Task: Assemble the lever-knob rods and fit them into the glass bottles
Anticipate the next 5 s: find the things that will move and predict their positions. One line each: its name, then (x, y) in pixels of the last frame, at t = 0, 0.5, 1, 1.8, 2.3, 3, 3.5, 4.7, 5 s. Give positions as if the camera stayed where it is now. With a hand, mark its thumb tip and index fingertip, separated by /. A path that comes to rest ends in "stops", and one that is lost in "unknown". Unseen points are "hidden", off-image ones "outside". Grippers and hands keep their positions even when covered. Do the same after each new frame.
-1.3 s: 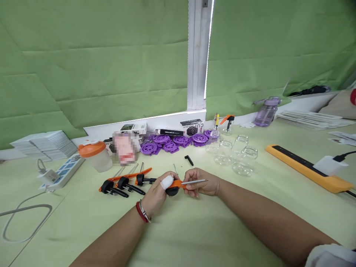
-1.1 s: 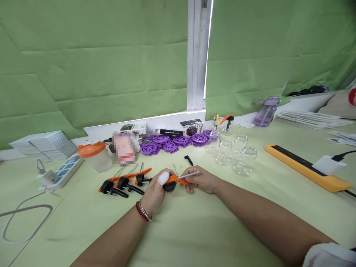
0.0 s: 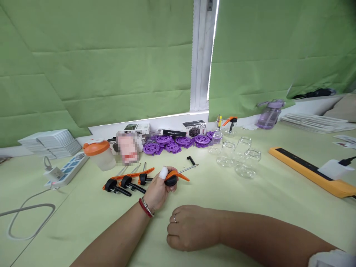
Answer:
black pump head with orange lever: (171, 178) (181, 186) (181, 188) (176, 186) (179, 190) (169, 174) (165, 173) stops
short black plastic tube: (191, 160) (191, 160) (191, 160) (191, 160) (191, 160) (191, 158) (197, 162) (185, 176) (185, 177)
left hand: (167, 167)/(177, 171) (174, 172)/(187, 177) (175, 173)/(183, 190) (172, 171)/(178, 180) (193, 201)/(192, 177) (176, 172)/(174, 172) (170, 169)/(169, 170) (176, 177)/(171, 168) (176, 179)/(170, 167)
right hand: (176, 233)/(178, 242) (185, 165)/(186, 164) (179, 177)/(177, 180) (179, 190)/(170, 184) (187, 192)/(177, 193) (193, 161)/(189, 156) (199, 166)/(197, 162) (186, 179)/(181, 179) (185, 180)/(180, 180)

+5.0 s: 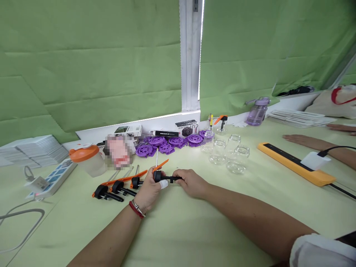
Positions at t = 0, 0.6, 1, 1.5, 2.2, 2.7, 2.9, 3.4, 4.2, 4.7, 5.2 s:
black pump head with orange lever: (159, 177) (159, 177) (160, 172) (160, 173) (167, 173) (168, 175) (169, 177) (172, 186) (170, 198) stops
short black plastic tube: (176, 178) (172, 182) (176, 189) (177, 191) (179, 199) (179, 204) (179, 205) (177, 199) (168, 190) hidden hidden
small metal pin: hidden hidden hidden hidden hidden hidden hidden (181, 167) (176, 176) (172, 184) (171, 188)
left hand: (168, 181)/(163, 169) (168, 182)/(158, 166) (177, 190)/(160, 161) (180, 195)/(159, 161) (181, 207)/(162, 162) (184, 214)/(167, 165) (185, 214)/(169, 167) (186, 208)/(174, 173) (170, 181)/(177, 185) (171, 184)/(178, 183) (170, 184)/(177, 186)
right hand: (178, 181)/(173, 181) (177, 185)/(165, 179) (170, 186)/(165, 179) (172, 187)/(166, 183) (171, 189)/(171, 185) (172, 192)/(171, 186) (173, 194)/(170, 187) (181, 169)/(178, 166) (185, 179)/(183, 180) (176, 181)/(174, 182) (172, 189)/(170, 188)

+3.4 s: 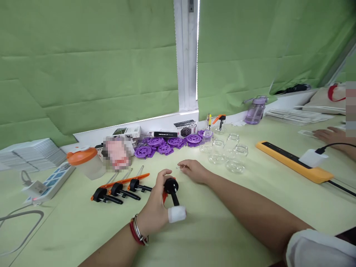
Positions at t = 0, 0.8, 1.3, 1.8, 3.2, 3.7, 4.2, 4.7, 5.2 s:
black pump head with orange lever: (171, 187) (169, 199) stops
short black plastic tube: (176, 201) (167, 192) hidden hidden hidden hidden hidden hidden hidden
small metal pin: (180, 168) (175, 177) (171, 185) (171, 190) hidden hidden hidden hidden hidden
left hand: (185, 210)/(173, 174) (169, 183)/(176, 186) (170, 185)/(177, 184) (169, 186)/(176, 187) (171, 187)/(173, 190) (170, 187)/(175, 188) stops
right hand: (181, 169)/(177, 166) (185, 179)/(183, 181) (175, 182)/(173, 183) (171, 190)/(169, 190) (170, 198)/(172, 193) stops

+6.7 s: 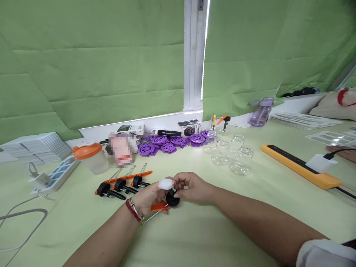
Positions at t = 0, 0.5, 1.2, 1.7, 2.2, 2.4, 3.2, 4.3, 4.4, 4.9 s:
black pump head with orange lever: (172, 198) (172, 198) (172, 198) (172, 199) (172, 198) (172, 198) (173, 199) (168, 167) (166, 170) (167, 175)
left hand: (173, 184)/(180, 185) (173, 184)/(180, 185) (173, 184)/(180, 184) (173, 184)/(178, 185) (172, 181)/(180, 186) (171, 182)/(180, 185) (173, 182)/(181, 187) (176, 186)/(171, 166) (171, 180)/(167, 165) (170, 183)/(169, 173)
right hand: (175, 197)/(175, 191) (175, 197)/(176, 192) (174, 197)/(175, 191) (174, 197)/(175, 192) (174, 197)/(174, 191) (175, 197)/(174, 191) (174, 197)/(173, 191) (180, 173)/(175, 173) (179, 175)/(173, 174) (174, 178)/(167, 174)

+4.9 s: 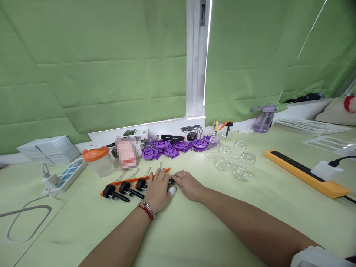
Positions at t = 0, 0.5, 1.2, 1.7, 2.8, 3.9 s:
black pump head with orange lever: (170, 179) (167, 180) (163, 180) (163, 177) (190, 177) (191, 176)
black pump head with orange lever: (110, 191) (110, 191) (107, 192) (117, 198) (161, 202) (167, 202)
black pump head with orange lever: (125, 188) (125, 188) (123, 189) (131, 191) (171, 193) (177, 196)
black pump head with orange lever: (141, 184) (141, 184) (146, 188) (138, 187) (179, 189) (186, 191)
short black plastic tube: (175, 179) (171, 181) (172, 180) (176, 181) (207, 179) (208, 178)
left hand: (172, 187)/(171, 177) (171, 185)/(167, 179) (154, 173)/(151, 163) (133, 180)/(134, 173) (169, 181)/(168, 175) (170, 179)/(166, 181)
right hand: (177, 182)/(169, 178) (175, 185)/(170, 175) (175, 186)/(171, 174) (141, 195)/(143, 177) (177, 192)/(175, 178) (178, 191)/(178, 177)

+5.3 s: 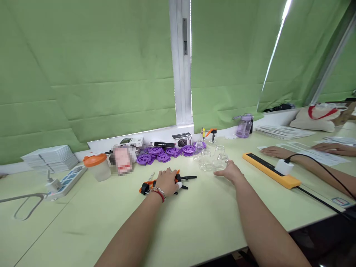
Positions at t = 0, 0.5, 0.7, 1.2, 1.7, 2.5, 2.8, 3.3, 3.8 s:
black pump head with orange lever: (179, 177) (180, 177) (179, 173) (147, 173) (151, 175) (159, 178) (160, 179) (161, 179) (157, 178)
short black plastic tube: (192, 177) (191, 175) (193, 169) (162, 166) (167, 171) (176, 175) (179, 175) (180, 175) (176, 174)
clear glass bottle: hidden (224, 158) (214, 158) (188, 160) (185, 167) (178, 174) (177, 175) (178, 175) (175, 174)
left hand: (180, 183)/(178, 172) (181, 181)/(179, 178) (181, 178)/(180, 171) (150, 177)/(150, 166) (156, 180)/(155, 169) (164, 185)/(163, 172) (165, 186)/(164, 172) (166, 186)/(165, 172) (163, 183)/(162, 170)

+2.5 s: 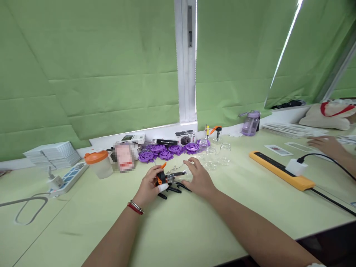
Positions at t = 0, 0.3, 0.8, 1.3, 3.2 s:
left hand: (167, 184)/(166, 170) (168, 185)/(167, 171) (169, 186)/(168, 170) (166, 182)/(165, 169) (154, 168)/(155, 177)

